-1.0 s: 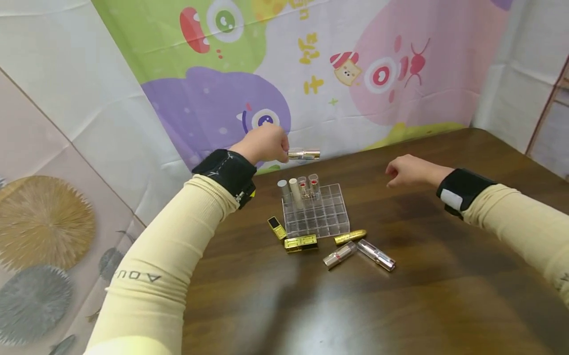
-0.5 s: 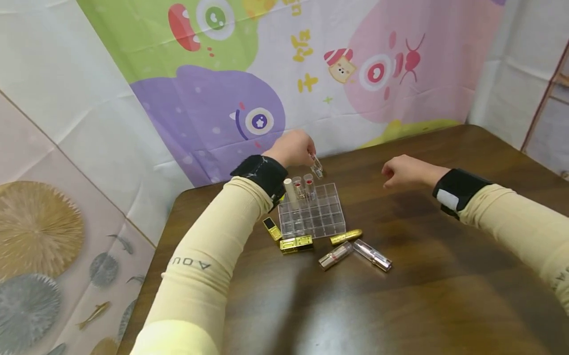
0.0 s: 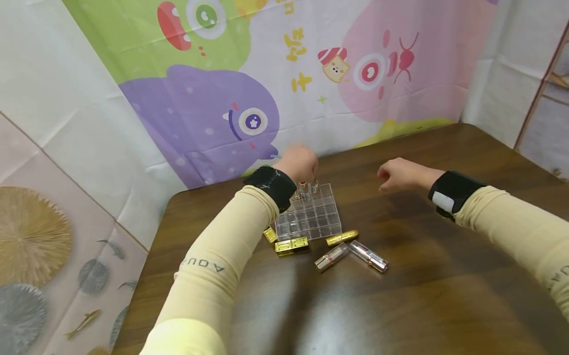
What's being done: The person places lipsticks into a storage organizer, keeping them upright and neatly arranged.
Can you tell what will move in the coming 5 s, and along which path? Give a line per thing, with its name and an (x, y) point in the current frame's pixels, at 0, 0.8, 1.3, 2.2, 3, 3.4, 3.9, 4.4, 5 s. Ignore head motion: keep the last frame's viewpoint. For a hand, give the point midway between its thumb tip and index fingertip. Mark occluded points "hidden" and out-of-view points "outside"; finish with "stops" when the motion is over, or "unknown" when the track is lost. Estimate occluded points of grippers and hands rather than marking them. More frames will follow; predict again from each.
gold bullet-shaped lipstick: (342, 238) (342, 238) (342, 238) (339, 237) (343, 216) (338, 177) (324, 178) (322, 182) (322, 187)
left hand: (305, 175) (308, 179) (272, 150) (220, 207) (223, 212) (227, 213) (227, 216) (227, 220) (232, 224)
right hand: (372, 184) (372, 186) (369, 184) (345, 231) (349, 214) (337, 174) (320, 172) (318, 176) (317, 184)

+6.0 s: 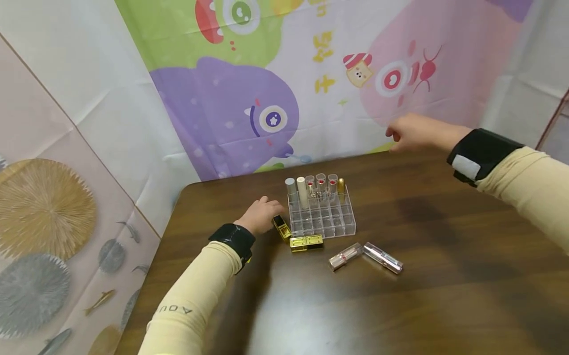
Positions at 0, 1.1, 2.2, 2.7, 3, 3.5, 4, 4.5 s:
square gold and black lipstick: (282, 227) (266, 200) (293, 189) (295, 195) (294, 197) stops
left hand: (276, 214) (259, 201) (289, 179) (291, 187) stops
right hand: (379, 147) (392, 156) (392, 162) (395, 164) (394, 165) (390, 168) (386, 171) (381, 179)

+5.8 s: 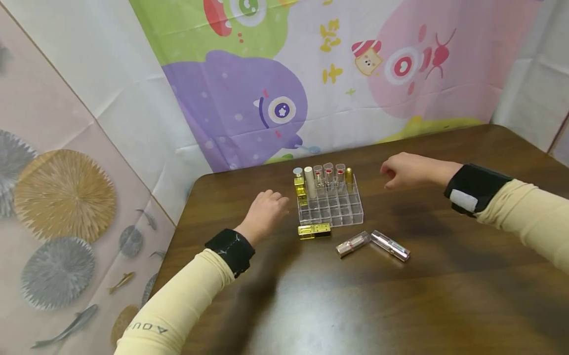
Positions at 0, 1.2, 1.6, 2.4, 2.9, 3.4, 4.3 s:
square gold and black lipstick: (315, 231) (318, 230) (333, 216) (364, 186) (356, 186) (308, 184) (308, 186)
left hand: (283, 206) (301, 233) (315, 215) (344, 185) (308, 185) (285, 194) (280, 196)
right hand: (376, 181) (375, 193) (373, 192) (372, 188) (353, 182) (307, 182) (303, 182)

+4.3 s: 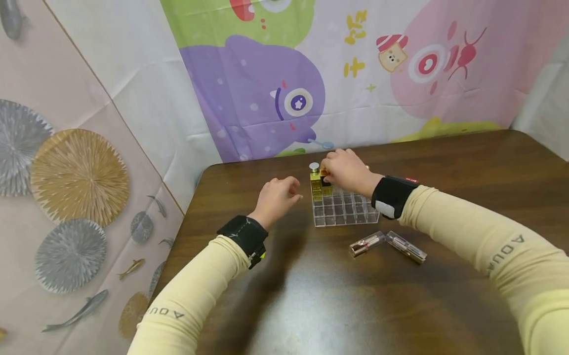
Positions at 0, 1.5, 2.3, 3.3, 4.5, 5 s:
rose-silver lipstick with clear cap: (367, 244) (368, 242) (368, 222) (391, 202) (336, 182) (337, 183)
left hand: (296, 191) (355, 236) (349, 227) (363, 207) (314, 214) (313, 214)
right hand: (321, 178) (398, 201) (404, 206) (402, 201) (331, 177) (332, 179)

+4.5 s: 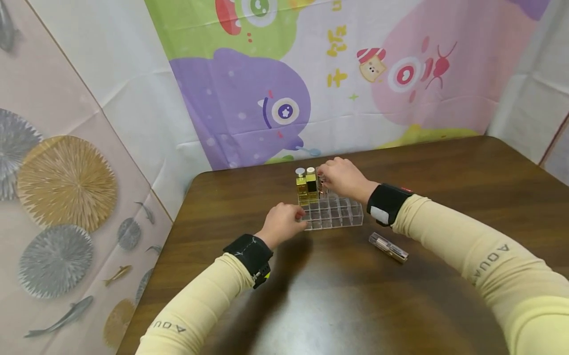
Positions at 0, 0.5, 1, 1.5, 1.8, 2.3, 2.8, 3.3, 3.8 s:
shiny silver lipstick with clear cap: (389, 248) (389, 248) (389, 248) (388, 246) (387, 245) (385, 240) (354, 220) (336, 207) (333, 183)
left hand: (301, 217) (301, 218) (306, 220) (320, 222) (319, 223) (325, 222) (339, 216) (326, 204) (329, 177)
right hand: (317, 181) (318, 183) (347, 196) (383, 239) (389, 249) (387, 247) (359, 228) (353, 215) (364, 214)

